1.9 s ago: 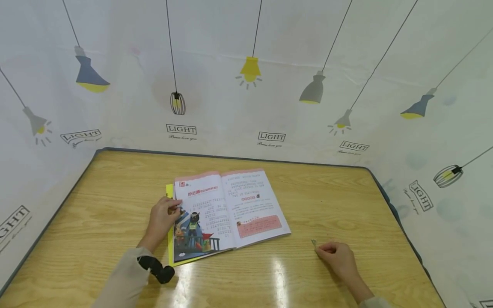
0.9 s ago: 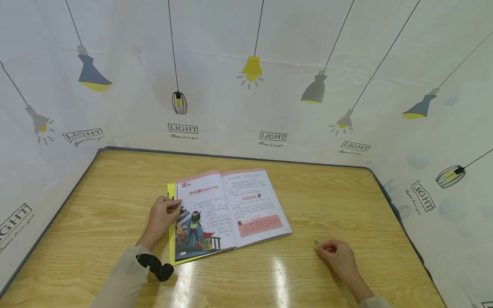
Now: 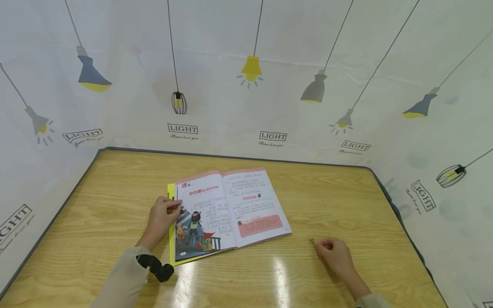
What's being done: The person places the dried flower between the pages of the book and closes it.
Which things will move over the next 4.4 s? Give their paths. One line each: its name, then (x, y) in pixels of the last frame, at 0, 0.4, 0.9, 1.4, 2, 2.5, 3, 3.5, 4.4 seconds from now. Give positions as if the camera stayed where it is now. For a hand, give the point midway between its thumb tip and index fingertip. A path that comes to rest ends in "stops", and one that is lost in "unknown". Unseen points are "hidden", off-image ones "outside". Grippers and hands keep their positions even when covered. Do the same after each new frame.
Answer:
small dried flower sprig: (313, 242) (302, 226) (278, 211) (251, 200) (233, 194) (230, 200) stops
right hand: (315, 241) (305, 225) (281, 212) (256, 201) (237, 196) (235, 199) (234, 201) (245, 200) (275, 203)

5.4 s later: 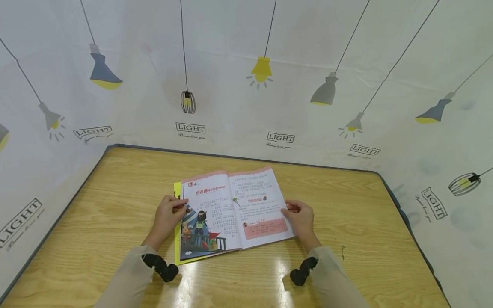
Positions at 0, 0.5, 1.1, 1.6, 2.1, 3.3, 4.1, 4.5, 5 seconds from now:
left hand: (191, 201) (191, 201) (191, 201) (192, 201) (196, 194) (211, 175) (197, 185) (192, 189) (190, 197)
right hand: (283, 203) (284, 203) (281, 193) (268, 187) (246, 187) (211, 196) (219, 200) (255, 202) (303, 208)

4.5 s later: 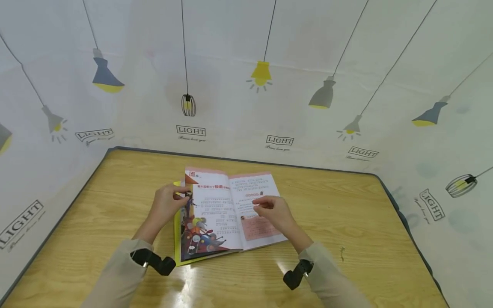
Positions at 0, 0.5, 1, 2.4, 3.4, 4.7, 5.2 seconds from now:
thin dried flower with green stem: (342, 254) (342, 254) (342, 254) (342, 254) (341, 250) (316, 225) (286, 212)
left hand: (193, 191) (191, 199) (192, 202) stops
right hand: (255, 203) (303, 209) (337, 227) (339, 251) (338, 248) (314, 226) (289, 212)

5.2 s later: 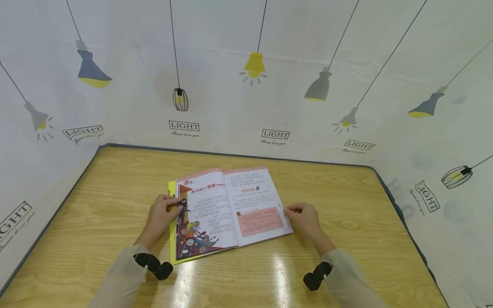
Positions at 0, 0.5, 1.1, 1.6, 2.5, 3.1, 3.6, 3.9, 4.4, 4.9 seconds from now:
thin dried flower with green stem: (281, 208) (256, 201) (236, 204) stops
right hand: (285, 207) (261, 202) (240, 202) (235, 204) (237, 203) (237, 204) (237, 204) (237, 205) (264, 203) (271, 203)

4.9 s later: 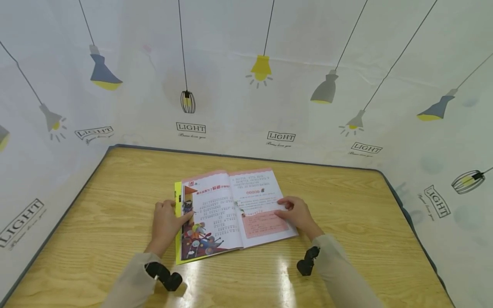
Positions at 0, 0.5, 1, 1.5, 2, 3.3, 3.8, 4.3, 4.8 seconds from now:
yellow-covered children's book: (236, 213) (236, 213) (235, 213) (235, 211) (240, 208) (257, 207) (259, 207) (259, 205) (261, 201)
left hand: (188, 205) (187, 208) (187, 212) (188, 197) (203, 187) (234, 179) (240, 178) (251, 177) (257, 202)
right hand: (276, 205) (278, 204) (278, 205) (278, 205) (278, 205) (262, 168) (241, 153) (244, 156) (264, 161)

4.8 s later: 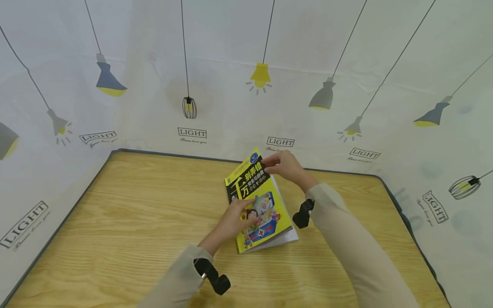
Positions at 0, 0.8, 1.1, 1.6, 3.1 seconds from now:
left hand: (257, 205) (253, 221) (252, 222) (253, 222) (178, 173)
right hand: (263, 165) (279, 192) (279, 196) (281, 199) (324, 174)

